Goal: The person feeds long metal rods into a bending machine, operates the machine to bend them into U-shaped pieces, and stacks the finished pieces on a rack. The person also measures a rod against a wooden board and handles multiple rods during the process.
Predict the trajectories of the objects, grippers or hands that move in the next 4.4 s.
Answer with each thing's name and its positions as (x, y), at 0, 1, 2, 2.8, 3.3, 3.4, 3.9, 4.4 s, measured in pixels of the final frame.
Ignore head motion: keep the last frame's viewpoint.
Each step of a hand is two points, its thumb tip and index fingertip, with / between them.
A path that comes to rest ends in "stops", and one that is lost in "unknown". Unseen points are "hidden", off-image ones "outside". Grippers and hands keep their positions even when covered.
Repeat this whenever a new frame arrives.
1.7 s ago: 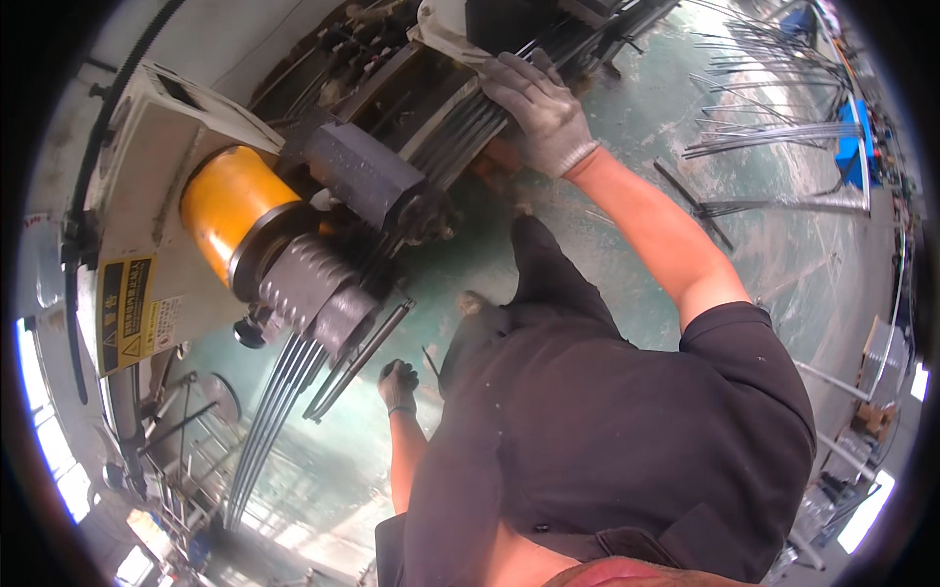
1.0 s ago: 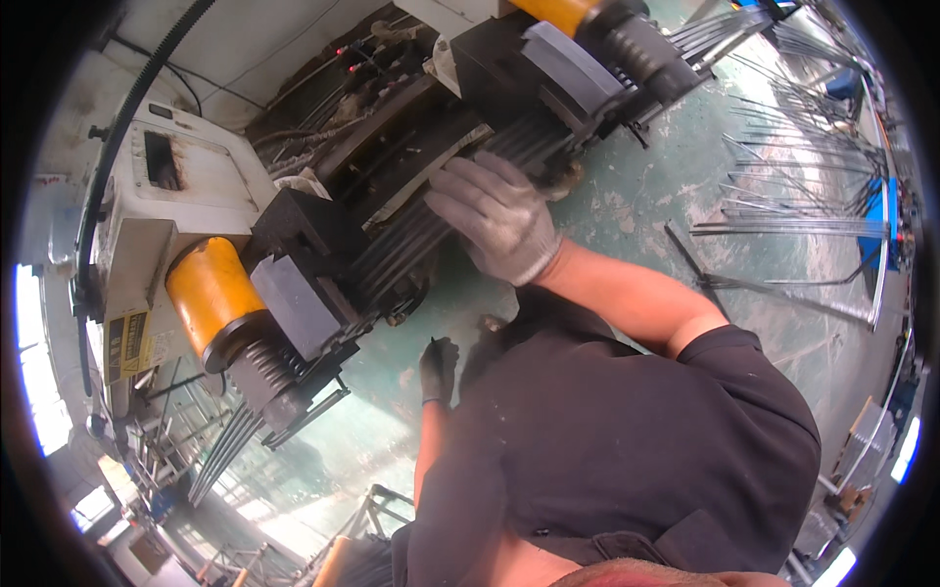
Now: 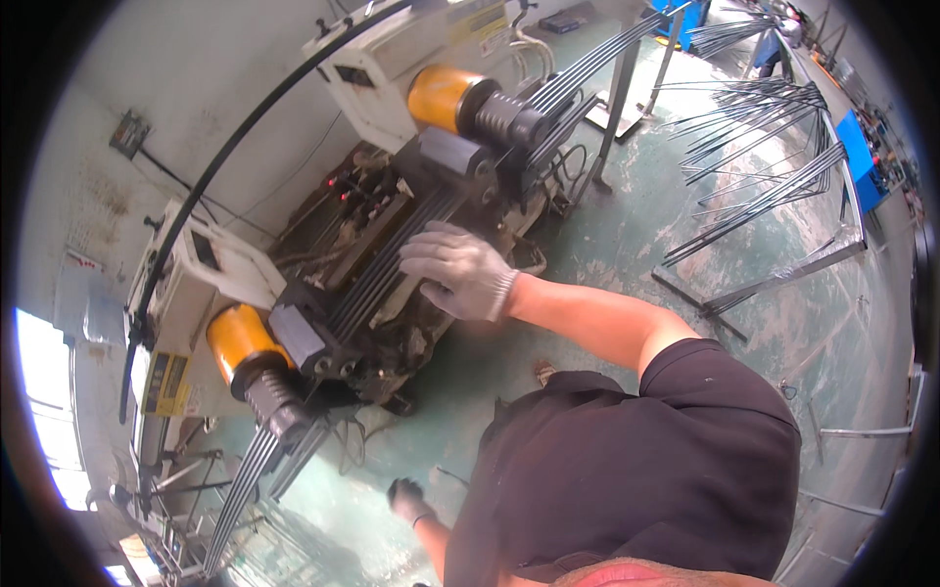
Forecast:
bundle of dark metal rods: (404, 249) (409, 245) (402, 260) (400, 262) (410, 260) (416, 263) (424, 252) (400, 273)
left hand: (399, 479)/(395, 476) (126, 469)/(109, 468) unknown
right hand: (431, 286)/(410, 269) (534, 1)/outside outside outside outside outside outside (489, 188)/(486, 195)

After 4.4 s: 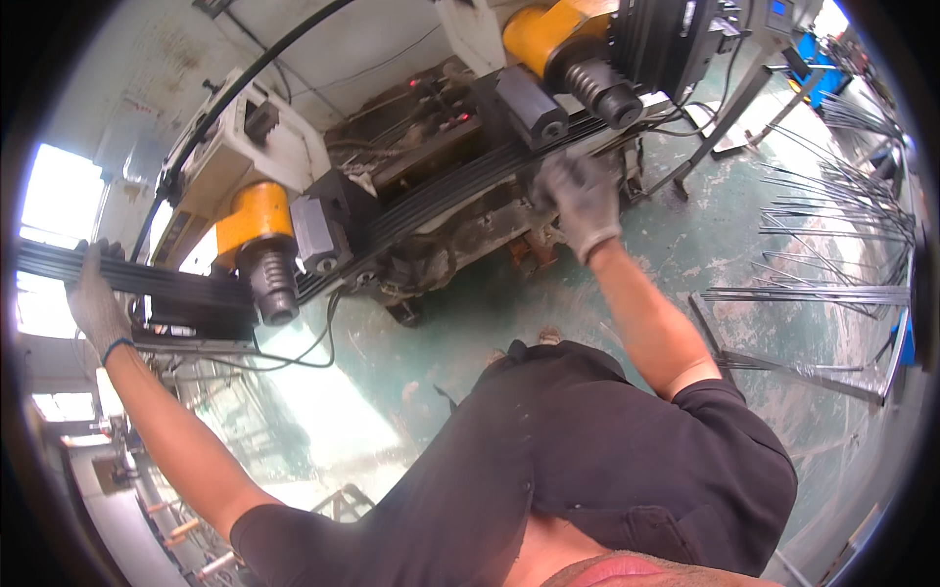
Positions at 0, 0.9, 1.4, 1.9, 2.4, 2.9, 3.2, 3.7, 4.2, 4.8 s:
bundle of dark metal rods: (448, 194) (555, 261) (795, 367) (869, 393) (778, 386) (778, 386) (778, 386) (778, 386) hidden hidden
single U-shaped metal rod: hidden hidden hidden hidden hidden hidden hidden (806, 469) outside outside
left hand: (96, 247)/(96, 241) (163, 446)/(146, 427) (484, 417)/(488, 411) (639, 446)/(631, 438) (708, 437)/(702, 430) (695, 461)/(689, 453) (681, 476)/(674, 467) (614, 547)/(611, 540) outside outside
right hand: (556, 151)/(551, 156) (622, 227)/(604, 237) (830, 398)/(817, 394) (878, 399)/(873, 398) (854, 327)/(855, 328) (859, 334)/(860, 331) (873, 351)/(874, 340) (775, 477)/(770, 464) outside outside

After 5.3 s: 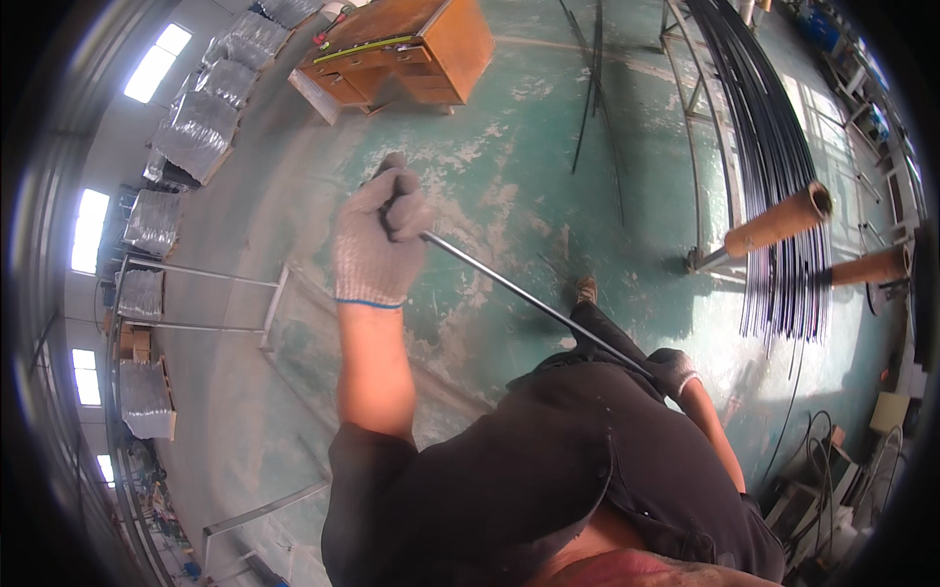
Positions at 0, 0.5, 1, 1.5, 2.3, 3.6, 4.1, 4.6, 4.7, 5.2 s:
single U-shaped metal rod: (529, 298) (493, 208) (474, 98) (481, 44) (463, 16) (453, 9) (446, 9) (463, 15) stops
small green and silver tape measure: hidden hidden (326, 47) (326, 47) (326, 47) (326, 47) (339, 36) (346, 24) stops
left hand: (395, 171)/(403, 159) (346, 83)/(356, 66) (354, 65)/(359, 63) (381, 69)/(382, 73) (408, 71)/(405, 79) (406, 60)/(402, 64) (408, 59)/(404, 62) (398, 59)/(397, 68) (397, 62)/(395, 70) (438, 36)/(436, 39)
right hand: (644, 356)/(647, 363) (632, 235)/(638, 250) (641, 76)/(643, 89) outside outside (366, 27)/(358, 25) (344, 44)/(338, 43) outside stops

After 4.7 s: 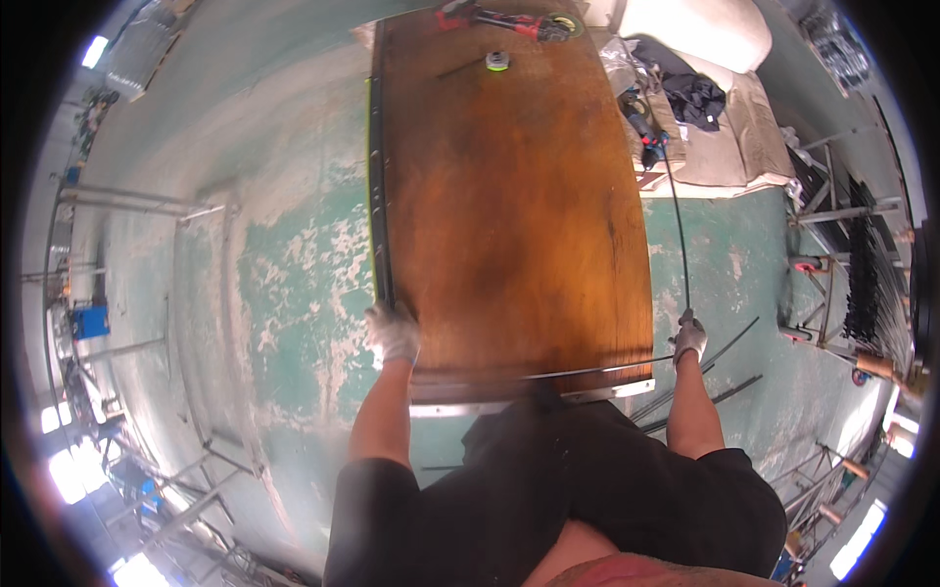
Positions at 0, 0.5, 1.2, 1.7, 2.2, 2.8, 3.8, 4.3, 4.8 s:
single U-shaped metal rod: (555, 374) (558, 363) (552, 370) (552, 370) (554, 371) (493, 572) (384, 450) (427, 413) (536, 379)
left hand: (399, 305)/(382, 311) (464, 377)/(462, 371) (475, 401)/(467, 390) (483, 399)/(467, 388) (473, 399)/(467, 392) unknown
right hand: (685, 306)/(680, 317) (695, 301)/(689, 312) (674, 342)/(673, 339) (671, 337)/(667, 340) (677, 337)/(677, 338) (465, 536)/(455, 535) (509, 358)/(503, 332) (554, 273)/(563, 278) (698, 290)/(685, 304)

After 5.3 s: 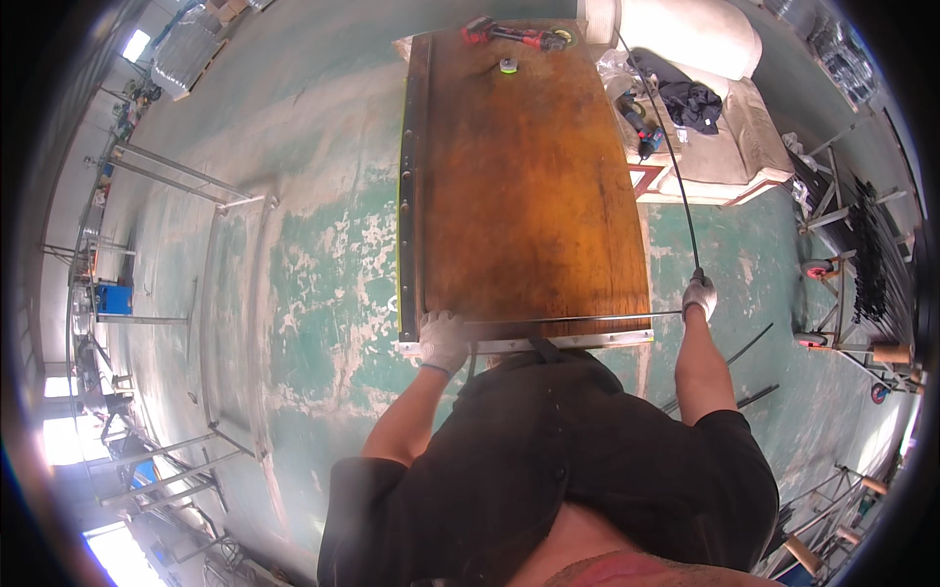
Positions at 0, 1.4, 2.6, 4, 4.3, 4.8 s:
single U-shaped metal rod: (561, 318) (556, 333) (546, 337) (513, 312) (366, 407) (261, 486)
left hand: (458, 330)/(457, 324) (465, 349)/(463, 341) (461, 351)/(455, 344) (428, 352)/(424, 351) (328, 462)/(325, 466) (230, 541)/(224, 542)
right hand: (699, 267)/(697, 279) (680, 289)/(698, 284) (610, 335)/(612, 321) (679, 175)/(669, 187) (428, 203)/(433, 206) (303, 332)/(310, 334)

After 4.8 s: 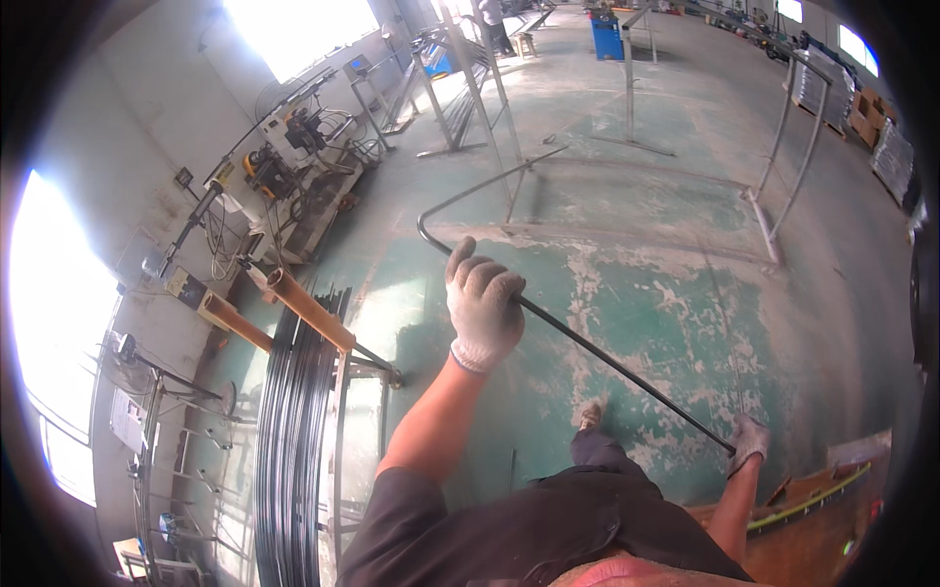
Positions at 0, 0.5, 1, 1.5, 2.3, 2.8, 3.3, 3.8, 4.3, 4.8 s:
single U-shaped metal rod: (587, 346) (474, 223) (417, 150) (391, 134) (414, 84) (430, 68) (450, 58) (450, 65) (451, 60) hidden
left hand: (508, 285)/(516, 284) (414, 167)/(423, 155) (379, 112)/(383, 105) (368, 101)/(371, 97) (395, 69)/(396, 66) (407, 60)/(408, 57) (411, 49)/(409, 47) (424, 58)/(417, 57) stops
right hand: (741, 414)/(738, 423) (608, 295)/(607, 302) (514, 230)/(510, 230) (470, 173)/(471, 184) (426, 91)/(435, 101) (443, 71)/(453, 81) (461, 64)/(466, 72) (457, 67)/(462, 66) (432, 56)/(430, 51) (438, 48)/(436, 42)

